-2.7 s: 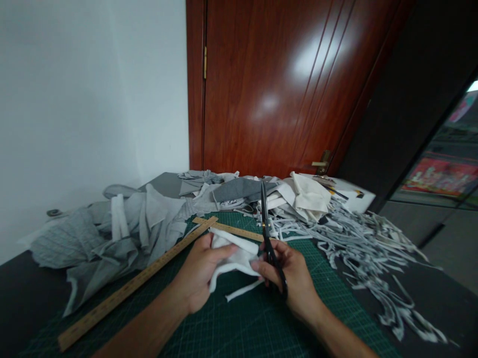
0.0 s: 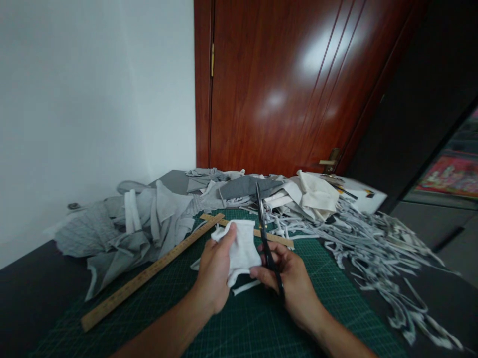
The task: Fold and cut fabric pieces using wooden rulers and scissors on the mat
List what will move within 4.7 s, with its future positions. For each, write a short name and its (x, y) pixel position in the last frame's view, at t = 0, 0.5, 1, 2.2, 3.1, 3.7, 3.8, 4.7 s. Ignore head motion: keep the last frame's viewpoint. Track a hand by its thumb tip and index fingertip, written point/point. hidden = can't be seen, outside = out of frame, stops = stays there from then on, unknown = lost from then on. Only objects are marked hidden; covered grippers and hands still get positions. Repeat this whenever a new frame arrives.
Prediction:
small white fabric piece: (240, 249) (242, 243) (235, 236) (210, 211) (205, 209) (206, 209) (206, 210) (212, 211)
black scissors: (267, 247) (270, 242) (268, 245) (249, 266) stops
left hand: (242, 221)/(241, 230) (251, 231)/(246, 237) (238, 221)/(237, 231) (215, 198)/(215, 210) (211, 193)/(213, 208) (224, 207)/(219, 200) (224, 208)/(221, 202) (227, 213)/(222, 210)
right hand: (246, 275)/(258, 252) (249, 270)/(262, 248) (248, 271)/(260, 254) (254, 322)/(243, 289) (240, 317)/(245, 293) (248, 323)/(245, 290) (249, 321)/(245, 291) (245, 316)/(243, 289)

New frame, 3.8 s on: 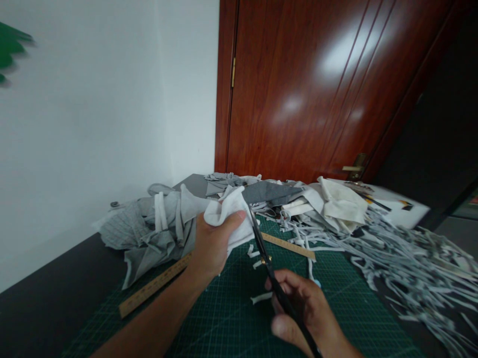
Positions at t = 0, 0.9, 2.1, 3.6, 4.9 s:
small white fabric piece: (230, 214) (235, 215) (238, 217) (235, 223) (243, 233)
left hand: (248, 213)/(243, 207) (249, 219)/(244, 215) (253, 221)/(248, 217) (230, 199)/(230, 215) (253, 223)/(247, 224)
right hand: (274, 331)/(266, 299) (269, 326)/(264, 297) (268, 318)/(264, 297) (266, 338)/(262, 303) (265, 323)/(264, 298)

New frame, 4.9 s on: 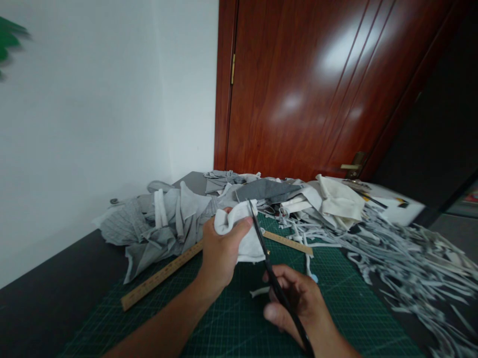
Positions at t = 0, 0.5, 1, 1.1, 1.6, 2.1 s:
small white fabric piece: (242, 229) (243, 231) (249, 229) (251, 229) (242, 242) (238, 248)
left hand: (252, 219)/(246, 220) (254, 223)/(244, 218) (242, 210)/(228, 188) (249, 216)/(245, 207) (249, 212)/(247, 217) (252, 216)/(249, 225)
right hand: (263, 314)/(262, 291) (255, 318)/(260, 291) (256, 304)/(262, 286) (256, 303)/(262, 286) (254, 309)/(259, 288) (255, 317)/(261, 288)

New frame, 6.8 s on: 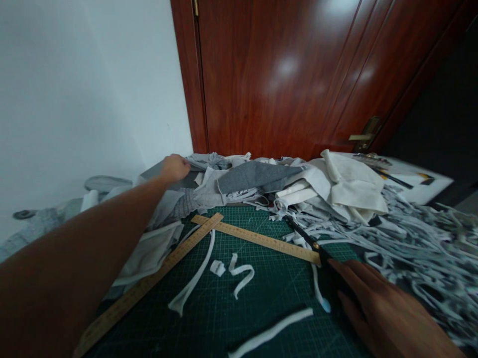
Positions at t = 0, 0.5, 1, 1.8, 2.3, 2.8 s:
black scissors: (320, 252) (320, 254) (322, 254) (349, 296) (388, 356) (388, 356)
large light gray fabric piece: (190, 197) (191, 197) (191, 193) (225, 186) outside outside
left hand: (196, 164)/(191, 159) (206, 173)/(202, 165) (215, 175)/(209, 168) (231, 119)/(228, 122) unknown
right hand: (345, 288)/(324, 264) (347, 289)/(322, 269) (346, 288)/(324, 267) (324, 310)/(311, 259) unknown

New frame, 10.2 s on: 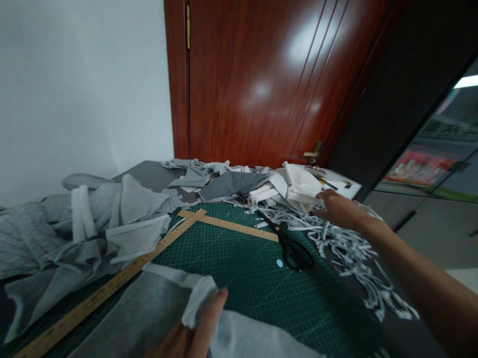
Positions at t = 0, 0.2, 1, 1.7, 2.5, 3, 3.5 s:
black scissors: (288, 245) (285, 243) (315, 229) (318, 236) stops
large light gray fabric piece: hidden (212, 317) (224, 302) (217, 304) (214, 299) (217, 301) (221, 299)

